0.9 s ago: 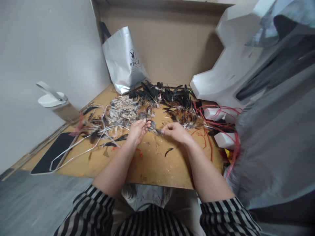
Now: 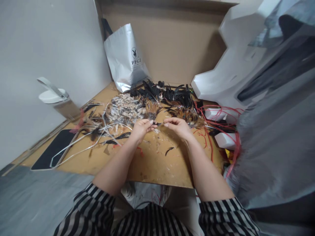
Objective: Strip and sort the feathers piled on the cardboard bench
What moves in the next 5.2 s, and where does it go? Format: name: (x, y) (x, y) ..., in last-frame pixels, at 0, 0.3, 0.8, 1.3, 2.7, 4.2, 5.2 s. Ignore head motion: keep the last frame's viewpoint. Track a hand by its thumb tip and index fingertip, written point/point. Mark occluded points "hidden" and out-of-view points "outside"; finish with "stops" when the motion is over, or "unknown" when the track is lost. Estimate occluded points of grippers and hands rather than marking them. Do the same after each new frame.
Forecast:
bunch of brown feathers: (152, 113) (156, 116) (155, 118) (156, 118) (146, 111) (147, 112) (153, 112)
left hand: (154, 122)/(155, 123) (158, 124)/(158, 126) (158, 124)/(159, 125) (159, 126)/(159, 128) (149, 118)/(149, 120) (151, 119)/(151, 121) (156, 123)/(157, 122)
right hand: (164, 125)/(164, 122) (162, 129)/(161, 130) (161, 123)/(163, 126) (159, 125)/(162, 125) (159, 131)/(160, 132) (161, 128)/(161, 130) (160, 124)/(160, 125)

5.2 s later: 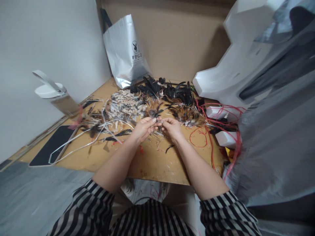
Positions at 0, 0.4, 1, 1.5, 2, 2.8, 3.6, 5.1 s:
left hand: (157, 120)/(158, 120) (157, 120)/(159, 121) (155, 120)/(157, 120) (157, 120)/(158, 121) (156, 120)/(157, 120) (162, 124)/(161, 126) (153, 117)/(153, 119) (155, 121)/(156, 121)
right hand: (161, 121)/(161, 123) (160, 122)/(161, 121) (161, 122)/(159, 120) (164, 120)/(166, 120) (166, 118)/(166, 116) (162, 121)/(164, 123) (163, 128)/(163, 129) (161, 121)/(160, 121)

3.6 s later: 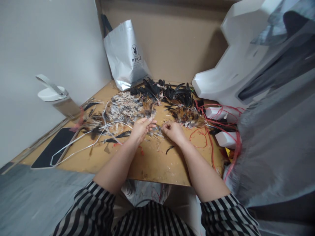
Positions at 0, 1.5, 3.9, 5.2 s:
right hand: (163, 129)/(163, 131) (161, 122)/(160, 122) unknown

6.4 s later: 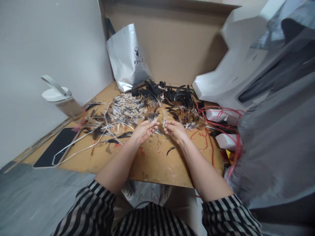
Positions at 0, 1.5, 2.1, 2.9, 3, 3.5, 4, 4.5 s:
bunch of brown feathers: (151, 113) (158, 118) (151, 110) (143, 105) (140, 104) (146, 106) (74, 110) (79, 98)
short red string: (143, 150) (143, 150) (143, 150) (146, 143) (155, 133) (160, 123) (150, 133) (144, 150)
pink-red plastic ribbon strip: (82, 121) (82, 121) (82, 121) (82, 121) (82, 121) (82, 121) (90, 115) (99, 107)
left hand: (156, 122)/(156, 122) (162, 127)/(163, 130) (155, 119)/(156, 123) (145, 114)/(147, 115) (143, 113)/(145, 113) (150, 115)/(151, 115) (86, 119)/(85, 120) (95, 109)/(96, 109)
right hand: (164, 126)/(166, 124) (162, 124)/(165, 128) (170, 119)/(169, 119) (154, 144)/(154, 146) (161, 137)/(163, 138) (162, 129)/(163, 128) (154, 140)/(154, 138) (150, 141)/(151, 142)

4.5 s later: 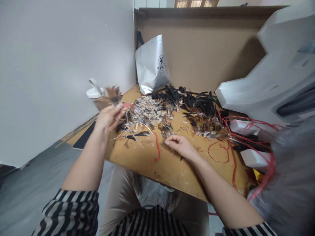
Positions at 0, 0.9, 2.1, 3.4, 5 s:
bunch of brown feathers: (113, 97) (178, 117) (178, 120) (173, 124) (174, 121)
pink-red plastic ribbon strip: (125, 106) (191, 122) (183, 130) (177, 138) (173, 153)
left hand: (122, 107)/(123, 107) (181, 127)/(180, 128) (182, 130)/(181, 133) (171, 135)/(169, 138) (176, 130)/(178, 130)
right hand: (166, 143)/(166, 144) (190, 125)/(189, 127) (183, 130)/(184, 131) (209, 124)/(211, 123) unknown

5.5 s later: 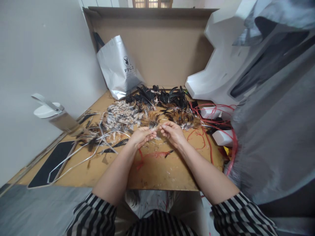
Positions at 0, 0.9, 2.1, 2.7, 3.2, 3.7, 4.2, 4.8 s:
bunch of brown feathers: (152, 121) (161, 134) (159, 125) (170, 128) (162, 125) (166, 126) (161, 125) (164, 126)
left hand: (155, 130)/(155, 132) (165, 144)/(160, 149) (158, 130)/(158, 131) (163, 134)/(163, 137) (159, 131)/(158, 134) (159, 133)/(160, 136) (159, 132)/(160, 132) (162, 136)/(159, 138)
right hand: (163, 126)/(164, 126) (156, 137)/(157, 139) (156, 135)/(156, 138) (165, 130)/(165, 130) (158, 134)/(157, 135) (162, 130)/(162, 131) (159, 129)/(160, 131) (162, 129)/(164, 130)

